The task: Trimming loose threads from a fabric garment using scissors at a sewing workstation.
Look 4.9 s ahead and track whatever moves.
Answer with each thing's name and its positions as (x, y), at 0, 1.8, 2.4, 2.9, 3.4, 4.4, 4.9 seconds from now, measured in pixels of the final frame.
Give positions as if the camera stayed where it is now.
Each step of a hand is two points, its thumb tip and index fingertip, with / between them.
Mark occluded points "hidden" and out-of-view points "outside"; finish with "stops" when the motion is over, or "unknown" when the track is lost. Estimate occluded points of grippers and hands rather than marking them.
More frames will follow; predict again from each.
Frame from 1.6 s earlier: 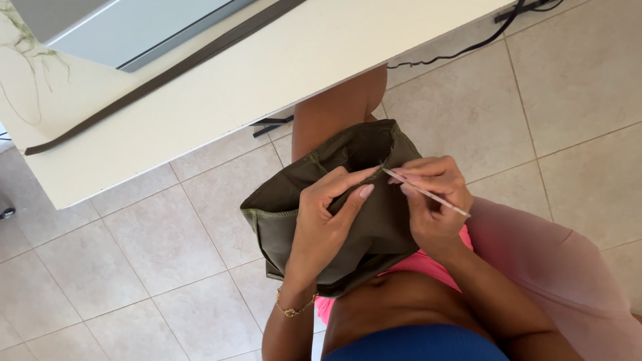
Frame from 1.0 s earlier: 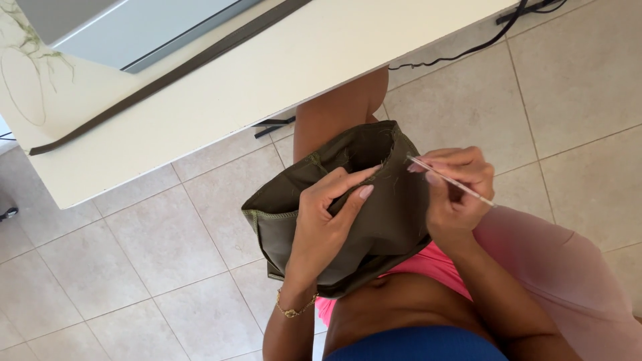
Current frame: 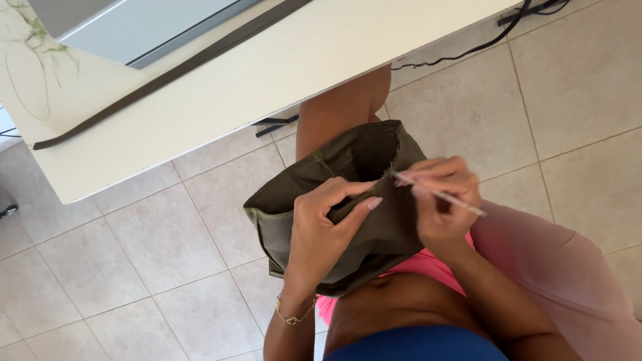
olive green fabric garment: (359, 221) (359, 214) (363, 215) (357, 219) (360, 213) (352, 218) (349, 210)
pink metal tweezers: (439, 194) (554, 151) (446, 213) (446, 218) (482, 196) (559, 150) (377, 250)
left hand: (379, 198)/(379, 184) (369, 194)/(379, 170) (372, 199)/(381, 175) (365, 215)/(370, 200) (370, 214)/(373, 197) outside/(18, 343) (320, 237)/(315, 221)
right hand: (406, 190)/(412, 190) (540, 132)/(551, 139) (423, 200)/(428, 205) (398, 185)/(392, 180) (637, 104)/(627, 113) (587, 145)/(540, 137) (353, 251)/(354, 235)

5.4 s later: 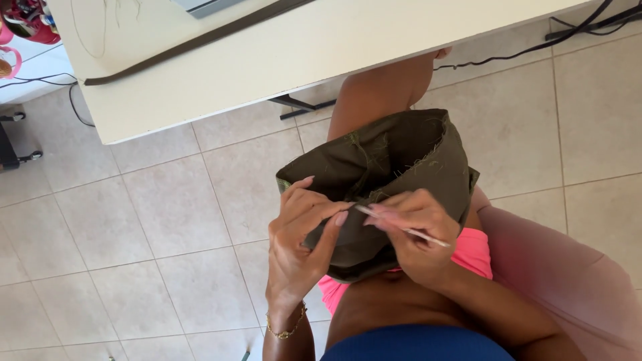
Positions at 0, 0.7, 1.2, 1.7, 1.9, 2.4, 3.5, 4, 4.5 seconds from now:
olive green fabric garment: (379, 193) (382, 190) (384, 191) (385, 192) (386, 191) (388, 192) (397, 194) (423, 191) (423, 197)
pink metal tweezers: (403, 227) (409, 227) (414, 227) (410, 229) (423, 226) (416, 227) (601, 140) (503, 180) (499, 183)
left hand: (343, 211)/(351, 209) (351, 212)/(362, 200) (357, 210)/(367, 196) (359, 210)/(372, 190) (361, 210)/(373, 189) (371, 211)/(377, 188) (298, 150)/(295, 144) (396, 147)/(394, 128) (428, 147)/(426, 134)
right hand: (378, 216)/(382, 215) (388, 212)/(387, 212) (392, 213)/(398, 213) (386, 212)/(392, 216) (398, 209)/(403, 210) (394, 212)/(395, 214) (566, 127)/(591, 127) (471, 174)/(489, 169) (468, 174)/(487, 172)

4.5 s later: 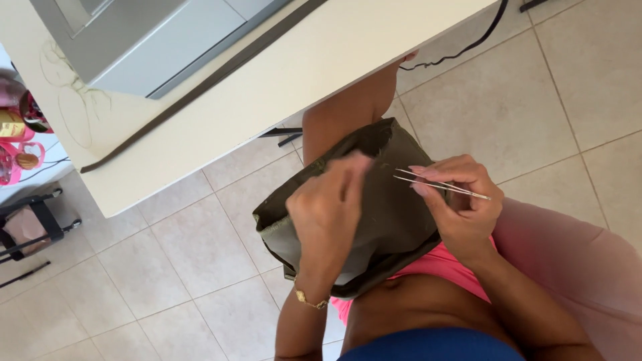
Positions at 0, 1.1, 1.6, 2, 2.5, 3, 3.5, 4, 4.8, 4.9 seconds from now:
olive green fabric garment: (369, 215) (364, 215) (366, 215) (366, 212) (376, 217) (375, 210) (376, 219) (357, 211) (349, 187) (349, 188)
pink metal tweezers: (443, 186) (412, 203) (439, 189) (488, 169) (432, 163) (469, 149) (448, 161) (431, 171) (408, 157) (407, 160)
left hand: (367, 167)/(361, 155) (370, 181)/(374, 166) (373, 182)/(377, 171) (375, 184)/(374, 165) (385, 179)/(391, 179) (282, 182)/(278, 158) (303, 180)/(340, 172) (306, 178)/(324, 181) (354, 154)/(363, 132) (355, 157)/(363, 131)
right hand: (414, 182)/(431, 177) (380, 187)/(386, 189) (409, 176)/(416, 184) (457, 146)/(469, 148) (393, 164)/(381, 158) (449, 135)/(420, 115) (467, 144)/(473, 125) (458, 154)/(414, 169) (385, 155)/(388, 146) (384, 157)/(386, 149)

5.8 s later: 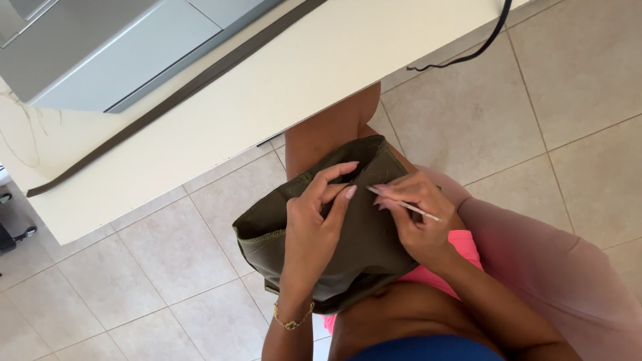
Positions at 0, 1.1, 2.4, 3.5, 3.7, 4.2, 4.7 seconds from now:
olive green fabric garment: (347, 229) (347, 234) (357, 239) (354, 239) (354, 240) (351, 243) (346, 243)
pink metal tweezers: (404, 204) (410, 208) (493, 167) (471, 148) (433, 197) (417, 224) (444, 254)
left hand: (348, 193)/(355, 167) (346, 192)/(351, 167) (350, 195)/(356, 167) (358, 198)/(364, 174) (374, 191)/(379, 169) (355, 192)/(361, 166) (372, 218)/(369, 210)
right hand: (386, 195)/(385, 190) (390, 200)/(393, 192) (474, 158)/(447, 162) (437, 142)/(438, 132) (389, 200)/(395, 172) (374, 202)/(372, 195) (400, 238)/(396, 231)

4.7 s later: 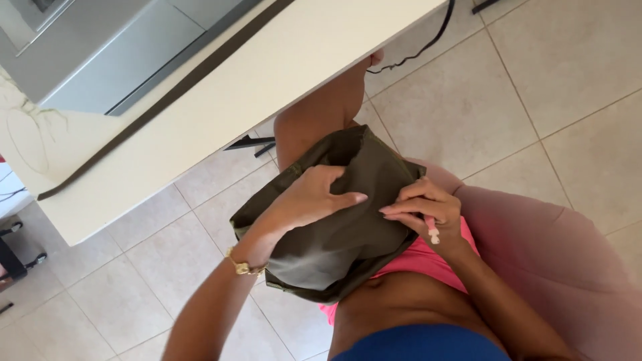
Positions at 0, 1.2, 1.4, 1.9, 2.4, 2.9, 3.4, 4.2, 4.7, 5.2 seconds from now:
olive green fabric garment: (335, 223) (335, 215) (334, 214) (330, 216) stops
pink metal tweezers: (430, 226) (445, 254) (429, 253) (471, 233) (432, 249) (448, 238) (471, 228) (513, 204) (2, 140) (165, 133)
left hand: (358, 197)/(357, 193) (345, 185)/(357, 171) (346, 184)/(359, 171) (330, 180)/(333, 172) (284, 173)/(290, 153) (407, 252)/(396, 229) (395, 228)/(391, 247) (327, 312)/(323, 317) (1, 170)/outside (30, 122)/outside
right hand: (387, 215)/(383, 209) (408, 238)/(409, 225) (399, 234)/(397, 222) (428, 221)/(427, 216) (398, 227)/(396, 227) (415, 228)/(416, 221) (434, 208)/(434, 206) (445, 179)/(449, 193) outside outside

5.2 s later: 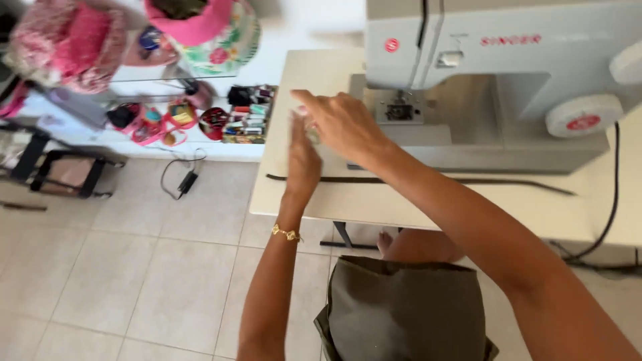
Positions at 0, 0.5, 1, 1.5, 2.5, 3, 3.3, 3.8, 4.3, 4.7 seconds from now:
olive green fabric garment: (405, 311) (405, 311) outside outside (421, 358) (414, 348) (413, 348) (414, 345) (424, 341) (419, 340)
pink metal tweezers: (407, 195) (547, 274) outside outside (540, 327) (501, 320) (491, 320) (524, 317) hidden hidden
left hand: (315, 139)/(312, 112) (401, 268)/(404, 250) outside outside (476, 301)/(468, 314) (464, 299)/(461, 290) (461, 301)/(463, 290) (471, 297)/(470, 286) (423, 263)/(425, 262) (268, 276)/(272, 272)
right hand: (308, 112)/(294, 96) (550, 264)/(500, 258) outside (512, 352)/(432, 349) (521, 316)/(501, 302) (484, 313)/(482, 308) (470, 308)/(474, 306) (504, 304)/(507, 303) outside outside

